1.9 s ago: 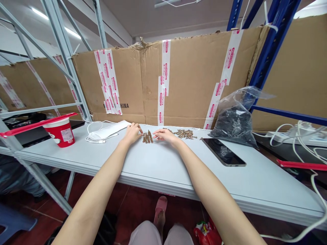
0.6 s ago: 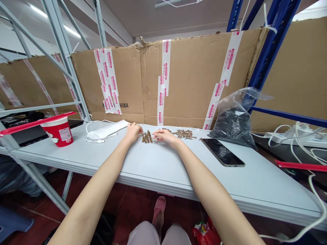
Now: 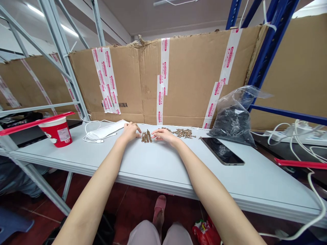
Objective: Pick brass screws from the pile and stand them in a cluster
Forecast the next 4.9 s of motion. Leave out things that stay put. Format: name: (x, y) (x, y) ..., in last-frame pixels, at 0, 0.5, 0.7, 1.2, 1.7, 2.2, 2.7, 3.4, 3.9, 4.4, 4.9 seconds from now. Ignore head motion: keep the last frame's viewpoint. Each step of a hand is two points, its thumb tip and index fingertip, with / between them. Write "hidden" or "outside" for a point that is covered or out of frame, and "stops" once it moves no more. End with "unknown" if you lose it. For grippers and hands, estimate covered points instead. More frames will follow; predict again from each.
left hand: (140, 135)/(140, 134) (140, 135)/(140, 137) (141, 134)/(140, 136) (142, 130)/(142, 131) (144, 131)/(144, 132) (139, 130)/(143, 128) (139, 133)/(142, 133) (139, 133)/(141, 133) (136, 134)/(136, 134) (136, 134)/(137, 136) (137, 131)/(140, 125)

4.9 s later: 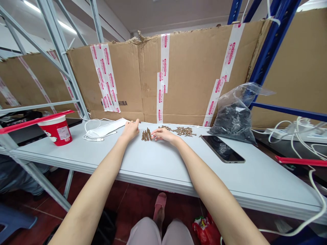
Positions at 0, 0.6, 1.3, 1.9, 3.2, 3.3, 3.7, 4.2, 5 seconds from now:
left hand: (138, 130)/(140, 124) (141, 128)/(143, 128) (143, 131)/(144, 132) (143, 132)/(144, 132) (139, 132)/(140, 134) (138, 132)/(140, 133) (141, 133)/(142, 132) (138, 131)/(140, 131) (140, 130)/(140, 130)
right hand: (154, 135)/(151, 135) (154, 135)/(151, 135) (154, 135)/(151, 135) (153, 136)/(151, 136) (153, 136)/(151, 137) (153, 136)/(151, 137) (153, 136)/(151, 137) (153, 137)/(150, 137) (163, 139)/(156, 129)

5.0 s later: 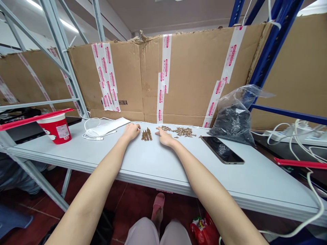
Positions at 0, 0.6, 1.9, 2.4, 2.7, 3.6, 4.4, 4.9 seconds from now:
small brass screw: (139, 130) (133, 133) stops
left hand: (140, 129)/(140, 129) (125, 131)/(125, 131) (132, 133)/(134, 133) (132, 132)/(133, 131) (131, 131)/(132, 133) (132, 132)/(134, 133) (128, 131)/(134, 131) (129, 131)/(136, 130)
right hand: (163, 139)/(156, 129) (160, 141)/(151, 130) (157, 138)/(151, 133) stops

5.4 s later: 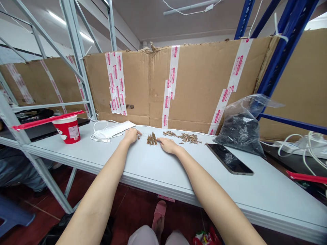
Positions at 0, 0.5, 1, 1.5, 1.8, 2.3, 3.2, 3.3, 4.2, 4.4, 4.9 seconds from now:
small brass screw: (139, 137) (139, 138) (139, 137) (139, 138) (139, 137) (143, 136) (148, 137) (148, 137) hidden hidden hidden
left hand: (135, 135)/(141, 134) (136, 134)/(139, 135) (137, 134)/(141, 135) (140, 128)/(138, 127) (140, 135)/(138, 136) (143, 134)/(143, 136) (147, 134)/(146, 135) (147, 134)/(146, 135) (160, 133)/(161, 130) (162, 134)/(163, 130) (164, 134)/(163, 133)
right hand: (162, 143)/(155, 140) (162, 143)/(156, 140) (162, 143)/(156, 140) (162, 143)/(156, 140) (162, 143)/(156, 140) (165, 141)/(161, 139) (182, 142)/(181, 138) (183, 142)/(181, 139) (164, 132)/(165, 130) (165, 131)/(165, 129) (163, 132)/(163, 131)

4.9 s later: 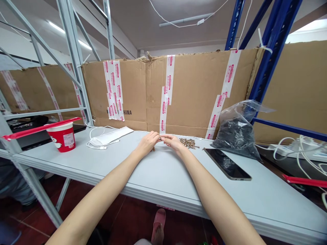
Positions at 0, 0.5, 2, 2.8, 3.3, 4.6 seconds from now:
left hand: (161, 140)/(161, 139) (159, 139)/(159, 140) (156, 140)/(157, 139) (158, 143)/(154, 142) (159, 142)/(153, 142) (158, 142)/(156, 140)
right hand: (161, 139)/(160, 137) (161, 138)/(161, 133) (159, 138)/(166, 134) (157, 141)/(165, 137) (157, 140)/(165, 138) (160, 138)/(167, 136)

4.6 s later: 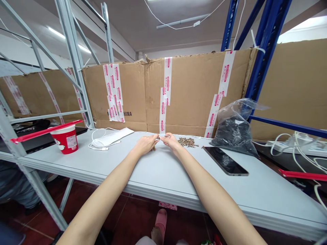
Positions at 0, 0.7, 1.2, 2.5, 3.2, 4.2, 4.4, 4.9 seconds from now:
small brass screw: (159, 138) (159, 138) (158, 138) (156, 135) (155, 133) stops
left hand: (158, 141)/(156, 140) (160, 141)/(157, 140) (159, 140)/(156, 141) (156, 138)/(155, 134) (153, 135)/(154, 132) (151, 134)/(151, 135) (153, 134)/(150, 136) (153, 134)/(153, 134)
right hand: (160, 138)/(167, 136) (159, 138)/(166, 136) (158, 138)/(166, 136) (158, 135)/(163, 134) (156, 134)/(162, 132) (153, 134)/(160, 133) (154, 135)/(160, 133) (155, 136)/(157, 134)

